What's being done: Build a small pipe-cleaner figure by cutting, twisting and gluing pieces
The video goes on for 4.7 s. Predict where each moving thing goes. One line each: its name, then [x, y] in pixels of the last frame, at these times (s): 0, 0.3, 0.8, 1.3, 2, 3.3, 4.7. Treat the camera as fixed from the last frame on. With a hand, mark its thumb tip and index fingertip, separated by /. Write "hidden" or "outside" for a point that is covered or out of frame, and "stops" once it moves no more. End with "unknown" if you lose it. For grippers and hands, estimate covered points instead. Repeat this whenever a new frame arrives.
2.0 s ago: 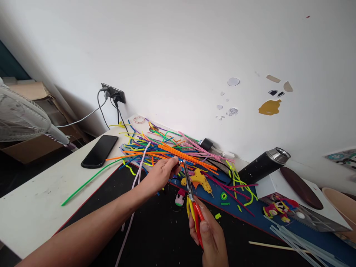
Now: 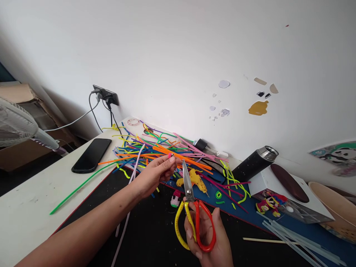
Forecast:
scissors with red and yellow handles: [190, 200] [190, 199] [185, 203] [187, 212] [184, 218] [180, 251] [177, 238]
tiny pale pipe-cleaner piece: [175, 158] [179, 165] [173, 165] [177, 171] [176, 178] [183, 186] [191, 184]
pinkish-red lighter: [169, 156] [170, 157] [162, 158] [168, 163] [172, 173] [182, 182] [194, 174]
left hand: [177, 157]/[179, 166] [182, 165]/[181, 166] [178, 166]/[168, 170] [181, 176]/[172, 173] [181, 185]/[170, 183] [188, 192]/[181, 191] [196, 184]/[189, 195]
right hand: [215, 206]/[185, 208] [214, 204]/[186, 207] [210, 207]/[180, 210] [210, 218]/[181, 221] [209, 224]/[179, 229] outside/[180, 249] [195, 186]/[190, 184]

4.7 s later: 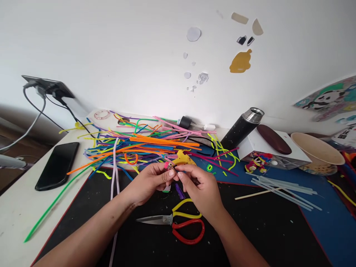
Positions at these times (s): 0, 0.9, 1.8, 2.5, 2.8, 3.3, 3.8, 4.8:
tiny pale pipe-cleaner piece: [175, 170] [184, 176] [180, 176] [177, 181] stops
pinkish-red lighter: [166, 165] [171, 201] hidden [138, 217] stops
left hand: [177, 171]/[175, 181] [177, 205]/[176, 204] [145, 196]/[146, 191] [174, 183]/[169, 187] [177, 187]/[172, 192] [182, 187]/[173, 191] stops
right hand: [179, 171]/[174, 170] [184, 176]/[185, 178] [181, 179]/[181, 181] [178, 183]/[178, 185] stops

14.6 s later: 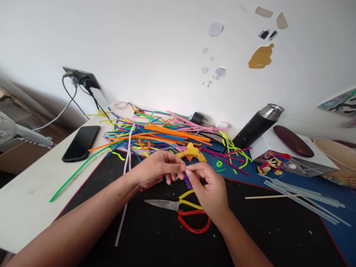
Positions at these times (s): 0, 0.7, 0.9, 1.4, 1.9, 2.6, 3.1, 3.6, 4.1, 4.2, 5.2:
scissors with red and yellow handles: [179, 205] [179, 205] [179, 205] [179, 205] [179, 205] [179, 205] [179, 205] [179, 205] [178, 207] [178, 210] [193, 178]
tiny pale pipe-cleaner piece: [185, 168] [185, 169] [185, 169] [187, 168] [187, 167] [188, 166] [178, 152] [172, 152] [170, 151] [170, 150] [168, 140]
left hand: [191, 170]/[185, 173] [190, 171]/[185, 173] [191, 171]/[185, 173] [191, 168]/[185, 171] [193, 169]/[186, 170] [192, 169]/[186, 170] [183, 155]/[176, 157] [180, 152]/[175, 156] [179, 150]/[174, 155] [179, 150]/[174, 156] [171, 139]/[167, 146]
right hand: [188, 171]/[187, 173] [187, 172]/[185, 175] [187, 171]/[186, 174] [189, 169]/[188, 171] [189, 168]/[189, 171] [192, 166]/[188, 168] [185, 175]/[182, 178] [195, 220]/[185, 203] [191, 217]/[185, 208] [190, 221]/[186, 213] [200, 196]/[186, 182]

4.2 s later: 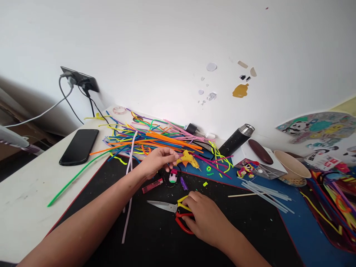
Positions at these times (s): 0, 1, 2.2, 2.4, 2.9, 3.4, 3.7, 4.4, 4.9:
scissors with red and yellow handles: [177, 208] [194, 178] [197, 173] [192, 178] [190, 179] [189, 179] stops
tiny pale pipe-cleaner piece: [175, 156] [173, 148] [179, 152] [182, 154] [183, 157] [182, 157] [180, 158] [178, 157] [177, 157]
left hand: [184, 157]/[177, 161] [177, 148]/[171, 153] [182, 151]/[175, 156] [183, 155]/[177, 159] [184, 158]/[179, 160] [185, 158]/[179, 161] [186, 160]/[177, 162] stops
right hand: [187, 216]/[183, 210] [201, 191]/[187, 182] [197, 173]/[186, 170] [188, 180]/[182, 172] [184, 181]/[179, 173] [184, 182]/[179, 173] [182, 182]/[178, 174] [182, 182]/[177, 177] [184, 182]/[178, 179]

